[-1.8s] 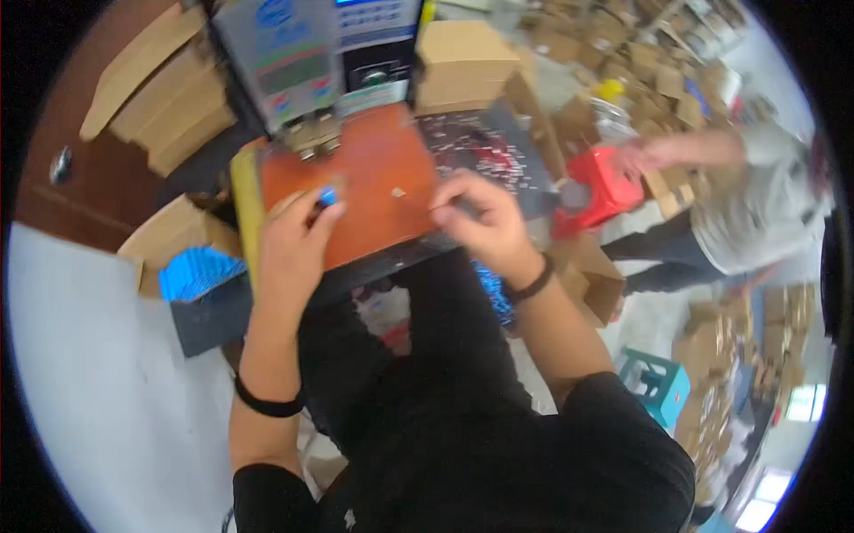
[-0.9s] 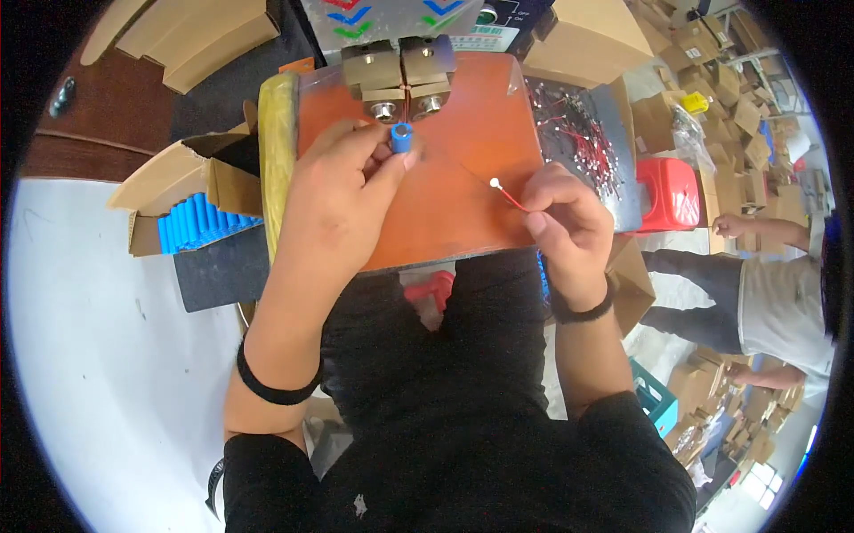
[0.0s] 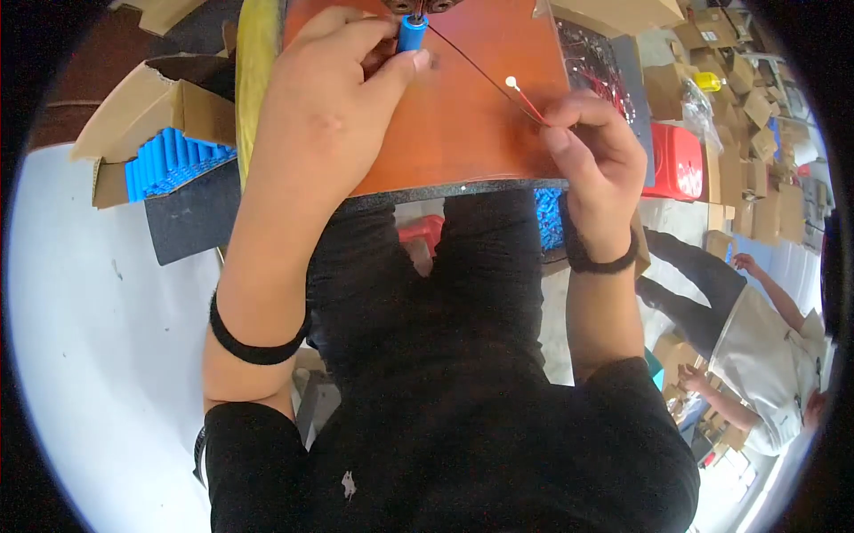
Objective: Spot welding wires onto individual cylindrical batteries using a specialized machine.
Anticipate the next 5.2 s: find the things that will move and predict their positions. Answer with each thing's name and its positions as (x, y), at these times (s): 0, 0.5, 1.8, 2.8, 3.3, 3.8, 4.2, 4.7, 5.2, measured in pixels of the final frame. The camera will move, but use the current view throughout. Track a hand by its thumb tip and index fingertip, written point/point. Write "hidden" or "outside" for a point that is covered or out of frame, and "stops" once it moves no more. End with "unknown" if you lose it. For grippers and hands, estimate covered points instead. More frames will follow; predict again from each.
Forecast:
blue cylindrical battery: (411, 35) (408, 61) (618, 242) hidden hidden hidden hidden hidden hidden
red and black wire lead: (528, 109) (495, 61) hidden hidden hidden hidden hidden hidden hidden
blue cylindrical battery: hidden hidden hidden (267, 176) (399, 138) (417, 126) (416, 118) (398, 70) (386, 69)
red and black wire lead: hidden hidden hidden hidden (643, 60) (628, 84) (642, 111) (524, 128) (517, 113)
left hand: (417, 60)/(393, 43) (416, 90)/(403, 61) (182, 173)/(171, 162) (267, 191)/(258, 156) (392, 157)/(391, 115) (413, 147)/(407, 109) (416, 142)/(404, 103) (404, 95)/(384, 57) (386, 97)/(364, 61)
right hand: (546, 132)/(551, 122) (522, 79)/(520, 70) (652, 232)/(651, 232) (601, 95)/(608, 88) (656, 85)/(658, 80) (637, 87)/(636, 82) (645, 119)/(645, 106) (511, 142)/(530, 134) (521, 126)/(544, 121)

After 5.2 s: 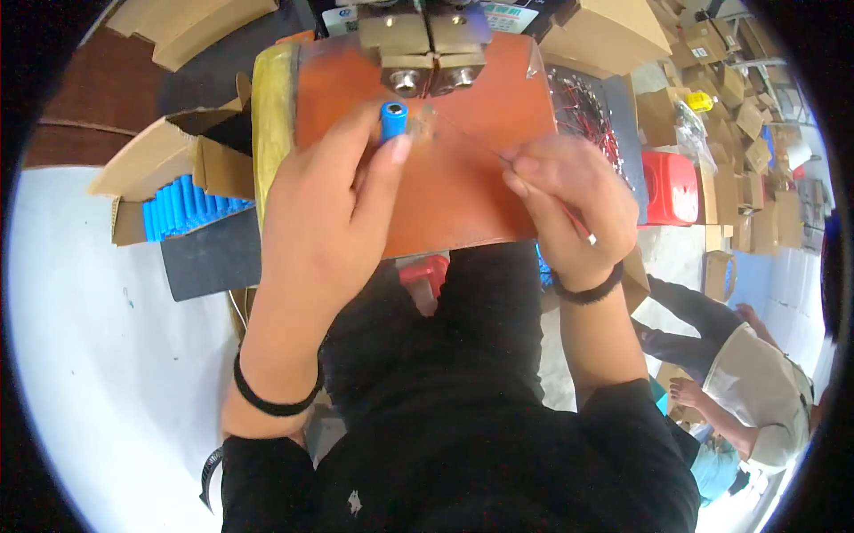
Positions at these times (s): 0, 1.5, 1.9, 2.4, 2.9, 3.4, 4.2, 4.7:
blue cylindrical battery: (394, 121) (410, 102) (399, 142) (415, 110) (413, 107) (420, 91) (617, 262) hidden
red and black wire lead: (507, 161) (502, 136) (499, 125) (453, 104) (439, 104) (448, 86) hidden hidden
left hand: (393, 147)/(374, 113) (418, 126)/(398, 101) (411, 175)/(404, 124) (422, 134)/(404, 111) (422, 132)/(405, 111) (431, 109)/(401, 97) (192, 213)/(181, 190) (229, 223)/(223, 190)
right hand: (511, 172)/(529, 169) (503, 153)/(511, 137) (521, 141)/(524, 125) (461, 115)/(458, 109) (453, 105)/(452, 106) (460, 93)/(459, 104) (633, 262)/(628, 259) (608, 205)/(613, 193)

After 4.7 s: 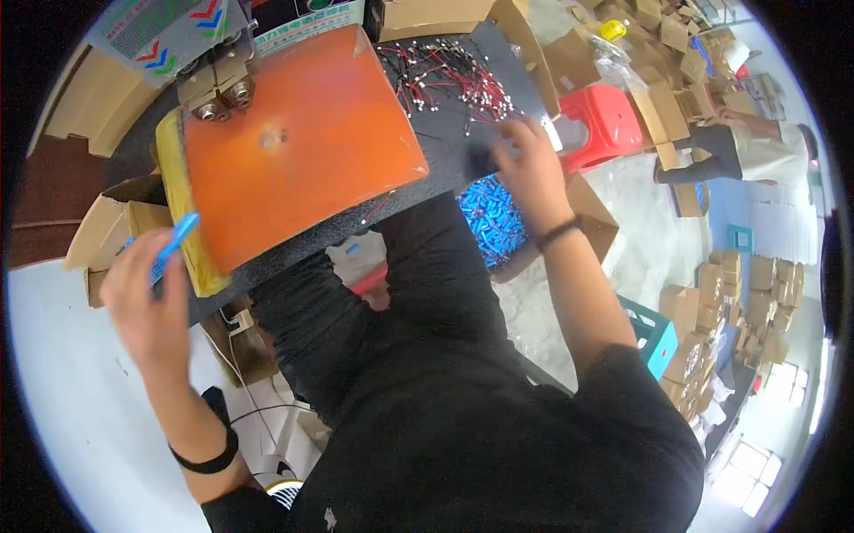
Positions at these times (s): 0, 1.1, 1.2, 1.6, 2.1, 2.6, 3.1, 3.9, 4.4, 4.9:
blue cylindrical battery: (175, 243) (277, 133) (275, 132) (265, 136) (269, 120) (266, 146) (273, 122) (287, 128) hidden hidden
red and black wire lead: hidden (373, 122) (369, 121) (349, 136) (347, 127) (313, 98) (271, 101) hidden hidden hidden
left hand: (162, 260)/(152, 235) (282, 151)/(268, 126) (281, 150)/(266, 126) (270, 151)/(254, 131) (272, 141)/(252, 125) (282, 170)/(269, 139) (281, 139)/(270, 127) (290, 148)/(278, 127) (163, 262)/(154, 236) (140, 285)/(140, 259)
right hand: (504, 145)/(506, 132) (396, 126)/(396, 120) (388, 127)/(388, 124) (366, 139)/(366, 141) (363, 124)/(365, 133) (326, 117)/(328, 77) (293, 106)/(309, 66) (310, 87)/(315, 50) (542, 196)/(542, 181) (511, 139)/(511, 122)

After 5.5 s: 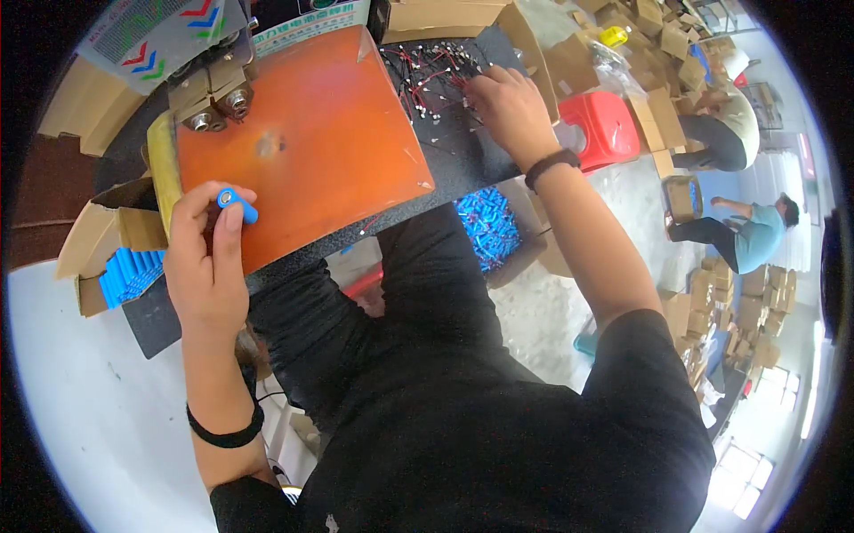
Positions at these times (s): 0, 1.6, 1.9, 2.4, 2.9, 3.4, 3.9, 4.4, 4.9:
blue cylindrical battery: (237, 205) (266, 152) (263, 144) (264, 133) (257, 140) (264, 138) (267, 127) stops
red and black wire lead: hidden (333, 151) (331, 155) (321, 156) (315, 125) (293, 137) (284, 124) (282, 128) (280, 132)
left hand: (232, 208)/(227, 187) (277, 174)/(266, 148) (272, 157)/(260, 136) (270, 149)/(259, 131) (270, 156)/(258, 139) (273, 160)/(266, 146) (271, 148)/(265, 134) stops
right hand: (476, 98)/(475, 87) (360, 156)/(342, 109) (349, 177)/(346, 124) (339, 170)/(332, 126) (343, 145)/(340, 118) (305, 121)/(297, 66) (284, 105)/(289, 72) (277, 96)/(283, 66) (279, 114)/(275, 76)

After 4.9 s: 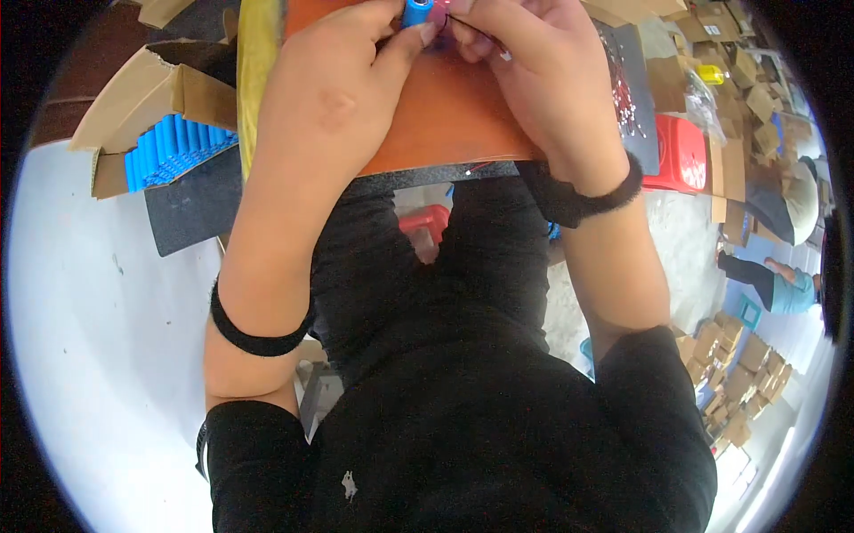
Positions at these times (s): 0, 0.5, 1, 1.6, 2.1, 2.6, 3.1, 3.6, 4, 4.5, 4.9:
blue cylindrical battery: (418, 12) (414, 15) (411, 17) (540, 142) hidden hidden hidden hidden hidden hidden hidden
red and black wire lead: (460, 20) (457, 24) (454, 27) (568, 114) hidden hidden hidden hidden hidden hidden hidden
blue cylindrical battery: hidden hidden hidden hidden hidden (313, 127) (352, 98) (362, 94) (397, 69) (394, 38) (401, 32)
red and black wire lead: hidden hidden hidden hidden hidden hidden hidden hidden (657, 61) (537, 58) (539, 60)
left hand: (415, 35)/(400, 20) (424, 29)/(408, 31) (410, 43)/(389, 16) (327, 154)/(300, 119) (156, 166)/(155, 143) (264, 157)/(277, 119) (336, 116)/(343, 82) (345, 111)/(352, 79) (391, 95)/(386, 63) (392, 60)/(374, 29) (398, 56)/(380, 23)
right hand: outside outside (467, 8)/outside (609, 142)/(623, 74) (584, 214)/(596, 189) (602, 93)/(616, 80) (608, 86)/(617, 88) (658, 77)/(663, 72) (679, 84)/(675, 77) (585, 88)/(586, 79) (596, 94)/(596, 85)

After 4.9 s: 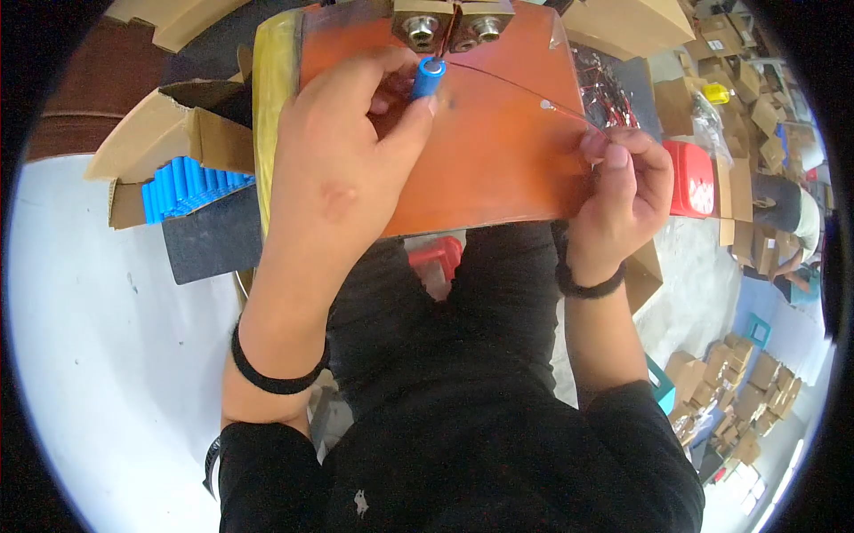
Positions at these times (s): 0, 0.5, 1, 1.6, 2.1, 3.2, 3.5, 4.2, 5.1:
blue cylindrical battery: (427, 79) (429, 73) (428, 73) (427, 69) (430, 99) (432, 76) (432, 71) hidden hidden
red and black wire lead: (560, 109) (557, 109) (560, 114) (559, 110) (534, 74) (518, 60) (514, 56) hidden hidden
left hand: (424, 105)/(406, 67) (433, 95)/(412, 71) (432, 94)/(410, 64) (432, 93)/(404, 69) (441, 112)/(429, 84) (429, 76)/(420, 77) (445, 100)/(427, 74) (181, 204)/(182, 169) (312, 193)/(328, 154)
right hand: (615, 146)/(615, 136) (609, 147)/(618, 137) (614, 150)/(616, 138) (606, 146)/(616, 137) (569, 88)/(563, 76) (543, 60)/(538, 65) (553, 67)/(538, 66) (613, 249)/(613, 247) (671, 131)/(674, 126)

